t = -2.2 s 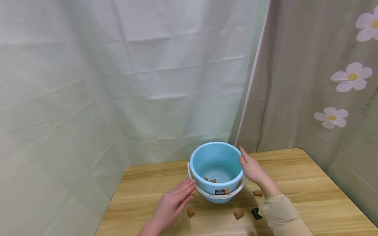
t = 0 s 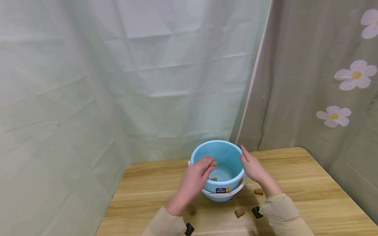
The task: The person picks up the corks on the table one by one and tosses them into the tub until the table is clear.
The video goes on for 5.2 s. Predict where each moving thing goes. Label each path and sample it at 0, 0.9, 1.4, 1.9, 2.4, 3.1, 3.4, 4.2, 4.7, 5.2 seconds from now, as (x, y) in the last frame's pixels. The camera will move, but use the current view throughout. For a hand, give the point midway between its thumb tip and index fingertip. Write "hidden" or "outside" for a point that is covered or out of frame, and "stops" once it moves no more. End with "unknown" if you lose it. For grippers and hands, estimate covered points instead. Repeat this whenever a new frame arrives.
brown cork: (213, 164) (216, 174) stops
left hand: (208, 163) (210, 161) (209, 162) (207, 163) (200, 163) (185, 172) (178, 178) (183, 201) (185, 206) (184, 209)

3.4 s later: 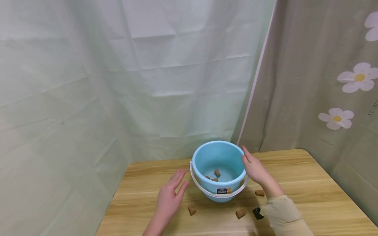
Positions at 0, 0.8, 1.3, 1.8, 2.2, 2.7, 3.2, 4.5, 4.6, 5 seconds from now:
brown cork: (192, 210) (192, 210) (192, 210) (191, 209) (191, 210) (191, 210) (192, 209) (187, 194) (186, 191) (186, 184)
left hand: (180, 177) (185, 200) (187, 206) (185, 208) (187, 209) (187, 209) (187, 209) (181, 192) (181, 190) (181, 183)

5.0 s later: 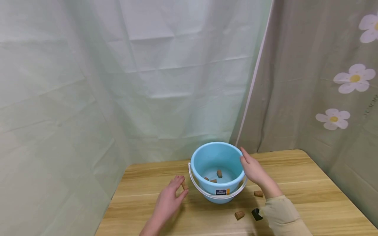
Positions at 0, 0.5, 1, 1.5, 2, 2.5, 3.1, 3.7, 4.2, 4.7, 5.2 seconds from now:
brown cork: (185, 186) (187, 181) (189, 176) (190, 171) (196, 167) (205, 167) (213, 166) (216, 163) (223, 182) hidden hidden
left hand: (180, 185) (182, 180) (185, 174) (185, 170) (192, 166) (201, 166) (209, 165) (213, 162) (214, 162) (210, 161) (197, 157)

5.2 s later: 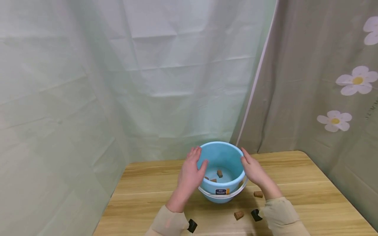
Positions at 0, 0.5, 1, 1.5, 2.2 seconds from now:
left hand: (197, 154) (186, 151) (187, 153) stops
right hand: (236, 152) (235, 152) (236, 152) (236, 151) (253, 167)

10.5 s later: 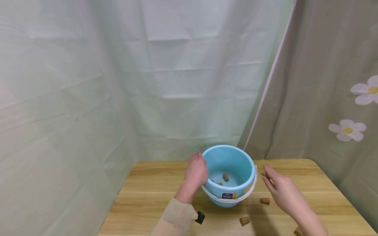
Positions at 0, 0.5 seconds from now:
brown cork: (264, 174) (256, 168)
right hand: (257, 172) (249, 167)

